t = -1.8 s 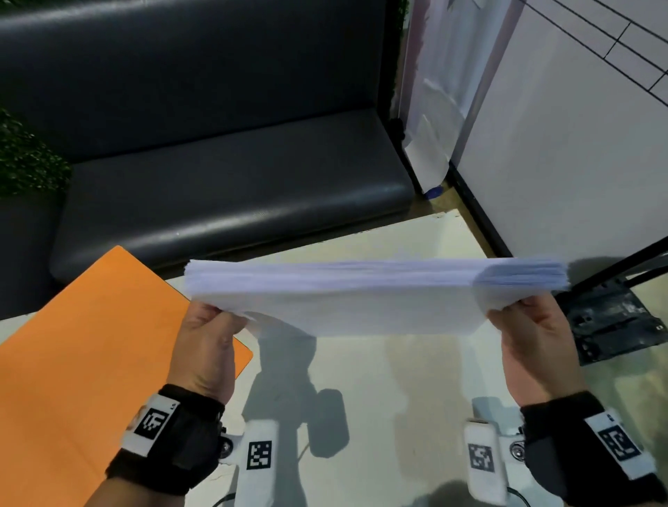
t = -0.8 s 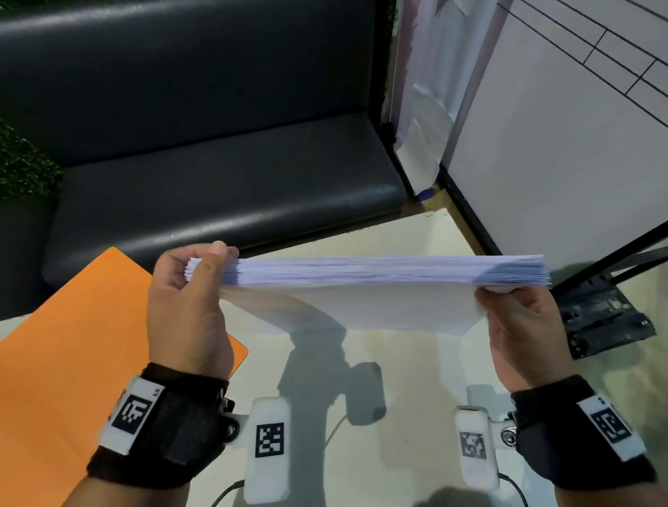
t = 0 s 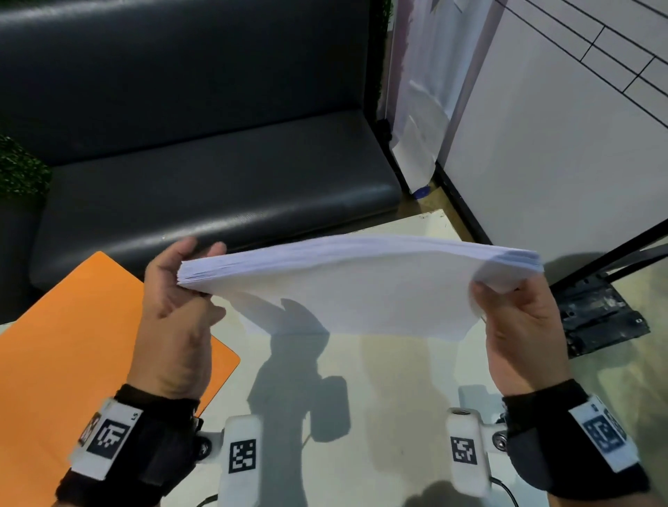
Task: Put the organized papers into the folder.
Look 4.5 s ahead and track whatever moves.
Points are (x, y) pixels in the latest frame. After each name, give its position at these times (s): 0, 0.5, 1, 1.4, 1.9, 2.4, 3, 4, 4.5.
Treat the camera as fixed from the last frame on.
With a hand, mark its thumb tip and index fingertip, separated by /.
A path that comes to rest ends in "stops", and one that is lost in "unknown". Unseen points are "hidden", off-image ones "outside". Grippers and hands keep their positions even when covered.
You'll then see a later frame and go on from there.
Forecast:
left hand: (216, 311)/(206, 250) (242, 302)/(242, 273) (254, 332)/(257, 309) (233, 318)/(239, 278) (245, 326)/(247, 290) (243, 320)/(243, 281) (233, 314)/(238, 272) (241, 299)/(249, 265) (229, 299)/(231, 260)
right hand: (471, 285)/(481, 264) (460, 303)/(465, 282) (457, 323)/(459, 318) (481, 301)/(550, 233) (487, 303)/(505, 251) (496, 298)/(505, 273) (472, 311)/(470, 277) (468, 295)/(465, 273) (477, 294)/(468, 277)

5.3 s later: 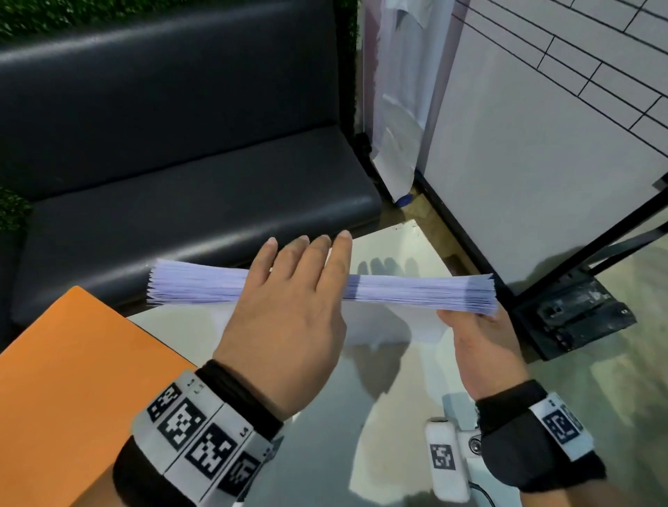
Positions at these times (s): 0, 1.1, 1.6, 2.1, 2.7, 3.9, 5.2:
stack of white papers: (353, 301) (306, 266) (282, 267) (298, 273) (302, 266) (323, 273) (300, 447)
left hand: (324, 308)/(330, 249) (211, 305)/(225, 267) (177, 245)/(108, 150) (178, 242)/(177, 205) (189, 255)/(179, 207) (240, 317)/(248, 267) (209, 485)/(198, 488)
right hand: (436, 304)/(430, 297) (396, 273)/(403, 296) (393, 248)/(465, 151) (395, 243)/(426, 178) (398, 268)/(392, 238) (396, 302)/(386, 266) (370, 448)/(363, 432)

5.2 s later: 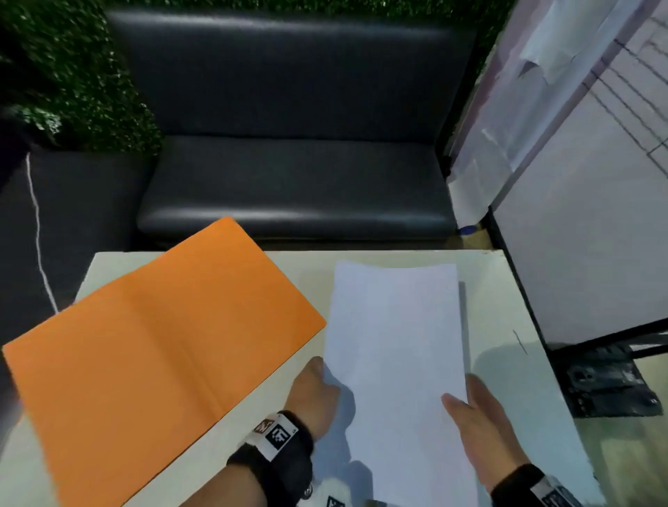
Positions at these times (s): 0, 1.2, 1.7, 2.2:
stack of white papers: (397, 382) (219, 317) (202, 316) (236, 273)
orange folder: (162, 350) (61, 383) outside (183, 314)
left hand: (327, 384)/(324, 381) (18, 436)/outside outside/(35, 368) (154, 355)/(162, 375)
right hand: (446, 400)/(442, 389) (262, 292)/(254, 293) (242, 291)/(235, 291) (240, 293)/(233, 295)

